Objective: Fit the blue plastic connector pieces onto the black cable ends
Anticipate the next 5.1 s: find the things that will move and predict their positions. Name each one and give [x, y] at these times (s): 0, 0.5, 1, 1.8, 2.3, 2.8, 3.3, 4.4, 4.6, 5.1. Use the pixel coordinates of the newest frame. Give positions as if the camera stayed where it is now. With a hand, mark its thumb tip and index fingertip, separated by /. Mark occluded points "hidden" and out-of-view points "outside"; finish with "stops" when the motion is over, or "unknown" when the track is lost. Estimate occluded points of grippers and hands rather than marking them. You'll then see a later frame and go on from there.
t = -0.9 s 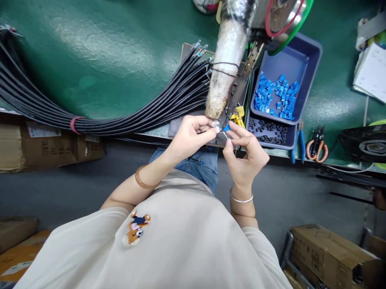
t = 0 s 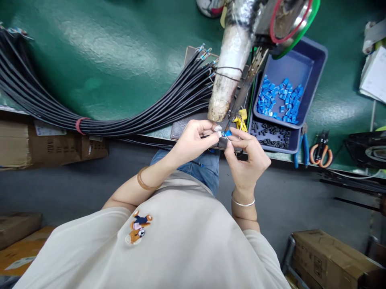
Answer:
black cable: hidden hidden hidden hidden hidden hidden hidden [116, 133] [111, 144] [111, 151]
blue plastic connector: [228, 134] [227, 135] [227, 135] [229, 137] [230, 139] [228, 135] [227, 139] [217, 157] stops
thin silver solder wire: [229, 140] [229, 142] [229, 144] [232, 148] [235, 151] [237, 154] [239, 158] [302, 171] [284, 123] [270, 119]
left hand: [221, 135]/[221, 140] [221, 137]/[218, 143] [221, 137]/[217, 143] [218, 155]/[217, 158] [224, 143]/[218, 146] [223, 137]/[220, 139] [225, 139]/[219, 143] [198, 121]/[199, 120] [204, 167]/[208, 167] [213, 148]/[210, 147]
right hand: [229, 144]/[229, 146] [228, 146]/[229, 149] [227, 146]/[226, 149] [224, 153]/[224, 155] [232, 153]/[233, 152] [228, 144]/[228, 146] [227, 148]/[227, 150] [289, 188]/[281, 191] [284, 140]/[283, 143] [286, 140]/[286, 141]

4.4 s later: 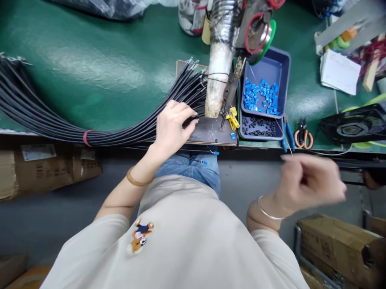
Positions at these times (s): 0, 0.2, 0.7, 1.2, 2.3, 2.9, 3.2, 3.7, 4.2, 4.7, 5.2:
black cable: [124, 140] [123, 149] [125, 154] [138, 152] [136, 150] stops
thin silver solder wire: [288, 146] [268, 115] [256, 112] [231, 127] [230, 130] [227, 130] [226, 130] [225, 131] [221, 136] [226, 133] [231, 129]
left hand: [196, 121]/[197, 120] [208, 159]/[212, 159] [214, 140]/[211, 141] [224, 145]/[219, 144] [219, 145]/[217, 146] [220, 146]/[221, 146] [217, 143]/[215, 146] [222, 147]/[215, 145] [217, 140]/[212, 137] [221, 147]/[217, 145] [222, 145]/[219, 146]
right hand: [282, 161]/[277, 168] [271, 129]/[270, 132] [273, 127]/[272, 128] [227, 141]/[225, 141] [226, 143]/[226, 144] [224, 144]/[224, 147] [226, 143]/[225, 145] [222, 140]/[220, 139] [216, 147]/[213, 146] [224, 146]/[222, 147] [236, 141]/[233, 137]

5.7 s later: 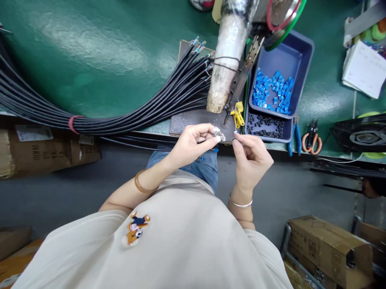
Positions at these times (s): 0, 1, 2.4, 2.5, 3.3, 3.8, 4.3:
black cable: [124, 144] [124, 143] [116, 147] [117, 146] [126, 145] [126, 144] [129, 142]
blue plastic connector: hidden hidden [276, 114] [250, 130] [233, 137] [228, 132] [225, 126]
thin silver solder wire: [235, 127] [232, 125] hidden hidden [231, 139] [229, 137] [228, 135]
left hand: [222, 140]/[218, 142] [218, 147]/[217, 141] [218, 136]/[213, 136] [220, 136]/[215, 137] [223, 140]/[217, 143] [221, 135]/[217, 140] [222, 130]/[217, 133]
right hand: [233, 141]/[232, 136] [222, 142]/[222, 142] [279, 108]/[284, 113] [255, 127]/[260, 131] [235, 143]/[236, 143] [234, 143]/[234, 142] [227, 139]/[227, 143]

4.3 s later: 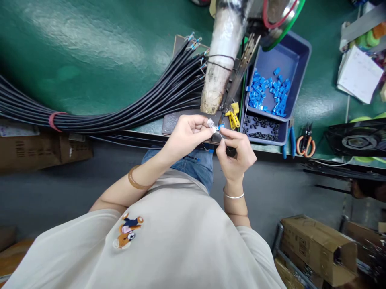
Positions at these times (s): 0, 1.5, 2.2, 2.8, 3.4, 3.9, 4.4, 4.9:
right hand: [222, 141]/[221, 146] [223, 139]/[223, 143] [223, 138]/[222, 137] [219, 139]/[217, 138] [221, 137]/[220, 138] [221, 140]/[221, 142] [221, 140]/[220, 142] [222, 136]/[221, 138]

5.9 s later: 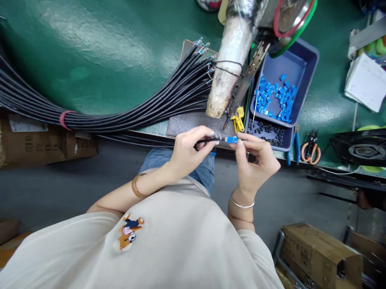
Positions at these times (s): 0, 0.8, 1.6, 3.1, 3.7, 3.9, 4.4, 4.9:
black cable: [121, 141] [113, 146] [116, 146] [113, 147] [111, 146] [112, 145] [118, 142] [120, 139]
blue plastic connector: [232, 140] [223, 144] [225, 142] [227, 143] [221, 141] [222, 141] [225, 131] [227, 128]
thin silver solder wire: [255, 112] hidden hidden hidden [260, 149] [249, 145] [227, 139] [227, 138]
left hand: [217, 144]/[216, 142] [213, 148]/[211, 152] [217, 148]/[212, 156] [216, 151]/[217, 151] [215, 146]/[214, 151] [215, 143]/[213, 148] [221, 134]/[214, 139] [221, 131]/[216, 137]
right hand: [240, 143]/[241, 146] [225, 143]/[224, 143] [224, 148]/[222, 149] [222, 151]/[220, 150] [246, 148]/[248, 143] [243, 149]/[249, 145] [227, 145]/[229, 149] [228, 143]/[230, 148]

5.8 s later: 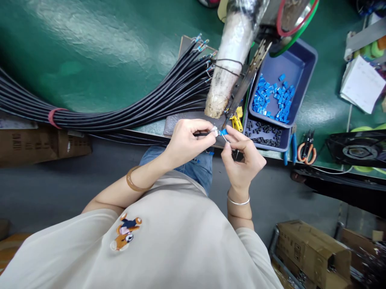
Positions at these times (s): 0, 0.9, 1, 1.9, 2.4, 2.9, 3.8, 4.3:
blue plastic connector: [223, 132] [224, 133] [224, 133] [225, 133] [225, 132] [225, 131] [209, 172] hidden
thin silver solder wire: [227, 140] [227, 143] [227, 143] [226, 139] [227, 141] [225, 139] [255, 102] [270, 82]
left hand: [214, 133]/[215, 141] [214, 135]/[217, 142] [214, 135]/[216, 143] [214, 134]/[220, 138] [215, 134]/[218, 140] [216, 133]/[219, 139] [206, 174]/[208, 175] [189, 104]/[190, 109]
right hand: [226, 146]/[227, 150] [225, 146]/[226, 150] [225, 146]/[226, 149] [225, 143]/[226, 145] [225, 143]/[225, 146] [224, 141]/[224, 143] [260, 152]/[263, 156] [246, 100]/[245, 103]

